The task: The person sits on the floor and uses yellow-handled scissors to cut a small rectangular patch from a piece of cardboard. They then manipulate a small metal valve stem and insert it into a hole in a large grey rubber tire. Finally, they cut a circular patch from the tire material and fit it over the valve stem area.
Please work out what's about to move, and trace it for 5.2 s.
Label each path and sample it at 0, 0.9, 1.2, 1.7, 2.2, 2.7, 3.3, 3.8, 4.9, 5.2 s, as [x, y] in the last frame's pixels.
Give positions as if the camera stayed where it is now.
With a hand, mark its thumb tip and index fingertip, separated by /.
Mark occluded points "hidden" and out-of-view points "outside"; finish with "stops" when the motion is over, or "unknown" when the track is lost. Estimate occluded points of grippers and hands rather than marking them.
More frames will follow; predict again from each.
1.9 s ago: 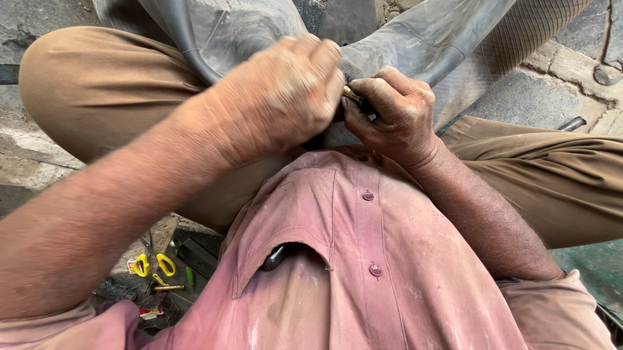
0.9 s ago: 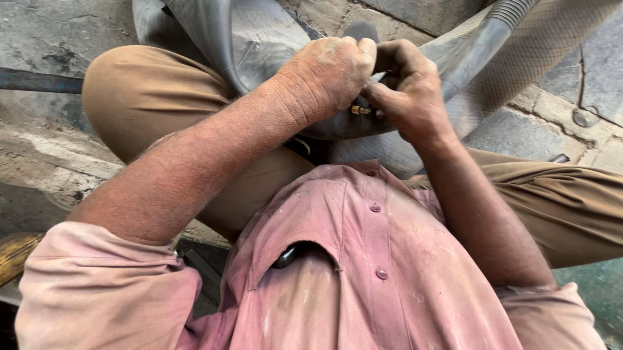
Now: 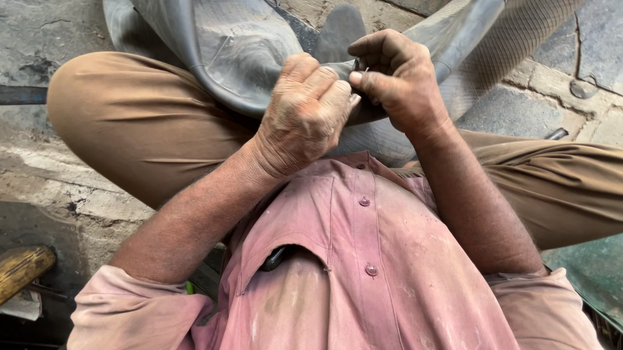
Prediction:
large grey rubber inner tube with brass valve: [336, 72] [333, 65] [329, 67] [326, 65] [340, 67] [326, 95] [351, 90] [378, 89] [383, 62] [342, 47]
left hand: [357, 96]/[339, 102] [343, 110]/[329, 99] [333, 109]/[327, 113] [320, 117]/[313, 126] [299, 63]/[292, 82] [333, 24]/[330, 16] [366, 31]/[359, 12] [382, 78]/[366, 65] [369, 100]/[360, 92] [370, 95]/[366, 85]
right hand: [352, 76]/[354, 49] [346, 104]/[380, 40] [341, 106]/[358, 52] [346, 78]/[355, 78] [348, 82]/[359, 82] [353, 72]/[362, 75] [360, 44]/[360, 15] [363, 42]/[360, 19] [373, 87]/[397, 20] [375, 82]/[372, 41]

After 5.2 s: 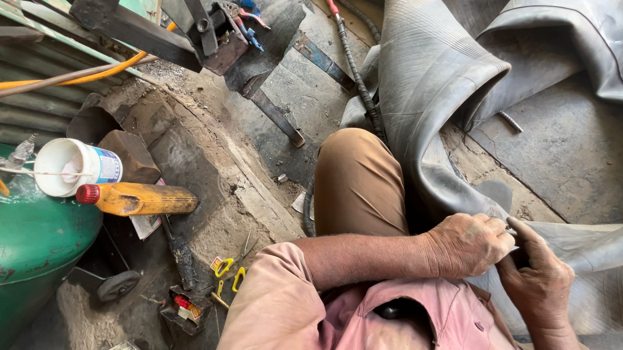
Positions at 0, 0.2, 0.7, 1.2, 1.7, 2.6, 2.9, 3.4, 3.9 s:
large grey rubber inner tube with brass valve: [492, 210] [494, 216] [483, 207] [479, 212] [468, 226] [491, 246] [499, 248] [510, 223] [496, 213]
left hand: [501, 252]/[500, 244] [497, 256]/[492, 248] [472, 251]/[475, 246] [465, 221]/[454, 226] [484, 190]/[488, 188] [489, 198]/[492, 192] [495, 224]/[490, 226] [499, 221]/[483, 213] [476, 227]/[467, 226]
right hand: [504, 247]/[517, 220] [508, 244]/[511, 225] [502, 223]/[501, 222] [496, 227]/[497, 225] [493, 226]/[495, 224] [491, 205]/[497, 193] [490, 205]/[489, 199] [497, 238]/[503, 238] [480, 237]/[484, 238]

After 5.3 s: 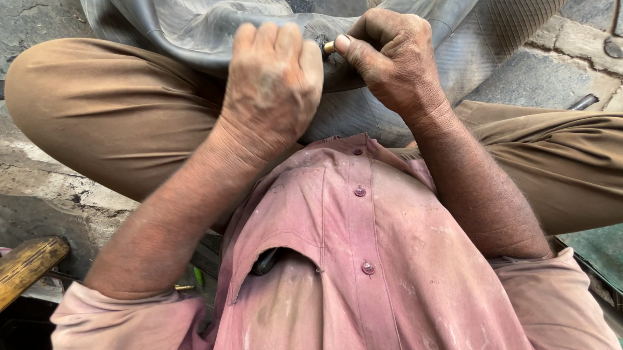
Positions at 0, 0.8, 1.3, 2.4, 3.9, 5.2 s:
large grey rubber inner tube with brass valve: [326, 31] [321, 79] [353, 67] [351, 57] [353, 19] hidden
left hand: [301, 51]/[294, 68] [340, 36]/[335, 20] [344, 54]/[352, 40] [346, 73]/[325, 19] [316, 63]/[310, 22] unknown
right hand: [340, 39]/[349, 47] [347, 45]/[355, 50] [357, 39]/[363, 31] [355, 34]/[356, 19] [346, 49]/[356, 32] unknown

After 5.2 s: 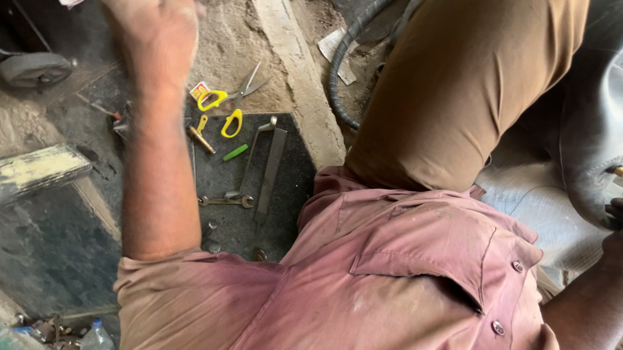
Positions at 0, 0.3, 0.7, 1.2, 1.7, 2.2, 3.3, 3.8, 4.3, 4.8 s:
large grey rubber inner tube with brass valve: hidden [600, 160] [602, 188] stops
yellow-handled scissors: [232, 99] [239, 99] [231, 71] outside outside outside outside outside outside outside

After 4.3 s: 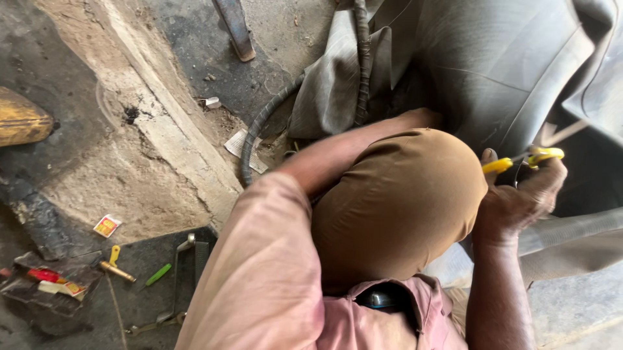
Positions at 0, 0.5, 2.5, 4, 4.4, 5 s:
yellow-handled scissors: [528, 157] [546, 141] outside outside outside outside
grey rubber scrap sheet: [336, 83] [352, 73] [592, 317] [597, 240] outside outside
left hand: [414, 96]/[409, 95] [341, 58]/[329, 54] unknown
right hand: [489, 152]/[534, 153] [506, 144]/[545, 145] outside [617, 287]/outside outside outside

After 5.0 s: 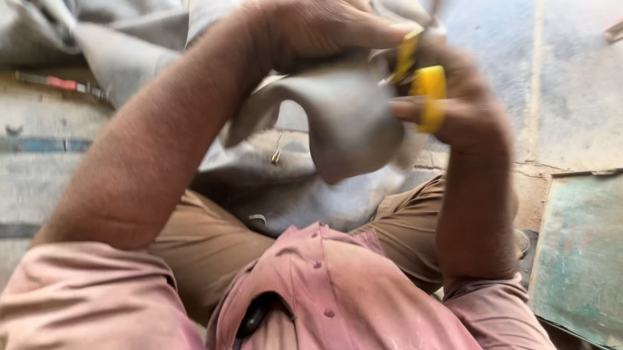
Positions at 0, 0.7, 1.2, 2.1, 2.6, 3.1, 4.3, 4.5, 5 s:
yellow-handled scissors: [423, 63] [438, 49] [437, 58] [351, 187] [331, 181] [330, 166] [336, 163] stops
grey rubber scrap sheet: [336, 112] [357, 84] [328, 85] [274, 87] [272, 91] [285, 94] [291, 101] stops
left hand: [393, 46]/[403, 53] [276, 102]/[310, 135] [247, 62]/[259, 58] [278, 100]/[272, 78] [263, 99]/[249, 73] [286, 108]/[281, 85] [306, 131]/[306, 100] [305, 127]/[303, 97] [318, 142]/[318, 120]
right hand: [401, 98]/[405, 58] [417, 73]/[397, 56] [412, 83]/[398, 65] [348, 212]/[341, 185] [340, 217]/[323, 192] [344, 201]/[313, 181] [358, 185]/[323, 189] [357, 185]/[327, 191] [347, 184]/[324, 186]

